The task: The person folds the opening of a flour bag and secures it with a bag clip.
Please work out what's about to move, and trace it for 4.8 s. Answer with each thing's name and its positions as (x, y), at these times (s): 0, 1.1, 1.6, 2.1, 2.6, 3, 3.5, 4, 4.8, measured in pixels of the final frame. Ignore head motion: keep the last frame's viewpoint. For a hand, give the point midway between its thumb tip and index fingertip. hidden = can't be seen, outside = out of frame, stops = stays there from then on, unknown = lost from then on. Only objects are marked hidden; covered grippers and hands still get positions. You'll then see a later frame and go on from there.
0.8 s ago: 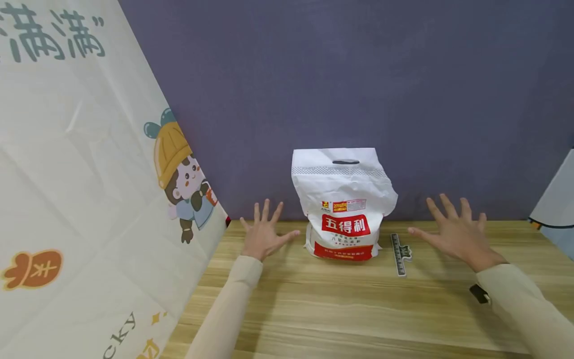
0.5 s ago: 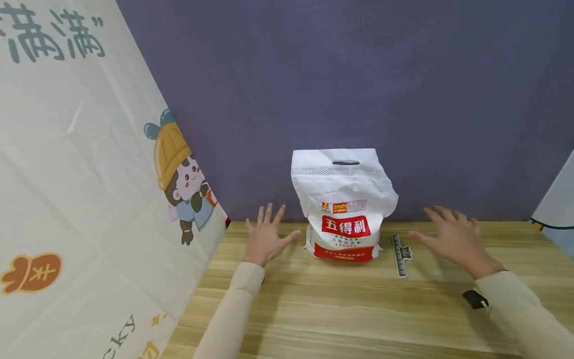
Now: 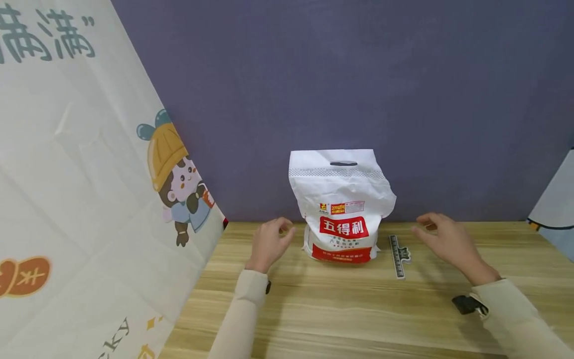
left hand: (296, 229) (329, 213) (342, 207) (356, 196) (364, 181) (361, 165) (357, 156) (365, 154) (372, 153)
right hand: (419, 226) (413, 221) (411, 217) (406, 208) (408, 203) (404, 201) (396, 198) (393, 200) (391, 201)

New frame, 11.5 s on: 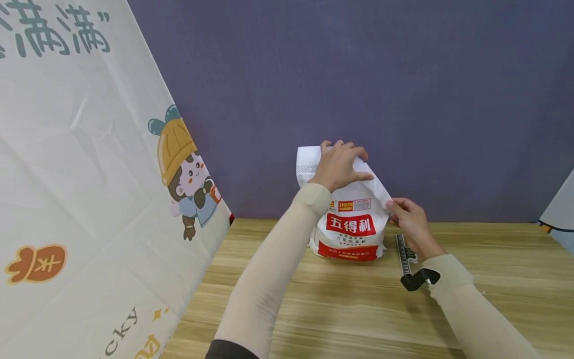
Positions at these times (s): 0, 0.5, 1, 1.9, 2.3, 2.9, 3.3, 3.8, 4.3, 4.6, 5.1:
left hand: (374, 168) (368, 166) (365, 164) (361, 160) stops
right hand: (391, 202) (393, 202) (393, 204) (394, 206) (395, 206) (398, 208) (399, 210) (401, 210) (403, 214) (407, 219) (416, 232)

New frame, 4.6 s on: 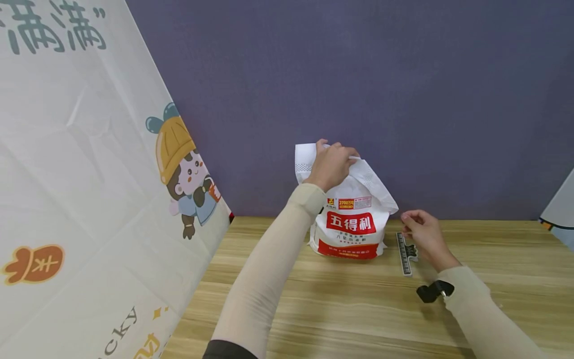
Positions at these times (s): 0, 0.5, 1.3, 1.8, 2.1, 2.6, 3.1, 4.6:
metal bag clip: (405, 253) (405, 253) (405, 253) (405, 252) (405, 253) (406, 255) (409, 255) (420, 219)
right hand: (407, 218) (417, 231) (419, 245) (419, 250) (419, 252) (418, 254) (420, 250) (431, 216)

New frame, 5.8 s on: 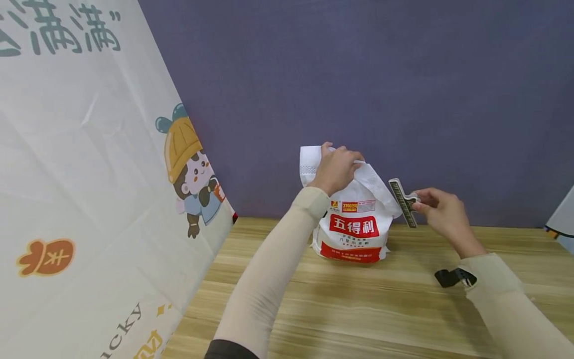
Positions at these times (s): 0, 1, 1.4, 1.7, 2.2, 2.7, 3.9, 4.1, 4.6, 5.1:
metal bag clip: (404, 202) (400, 191) (397, 188) (395, 188) (393, 185) (389, 187) (383, 189) (384, 189) (383, 189) hidden
right hand: (419, 199) (415, 187) (412, 183) (411, 181) (407, 178) (404, 180) (396, 182) stops

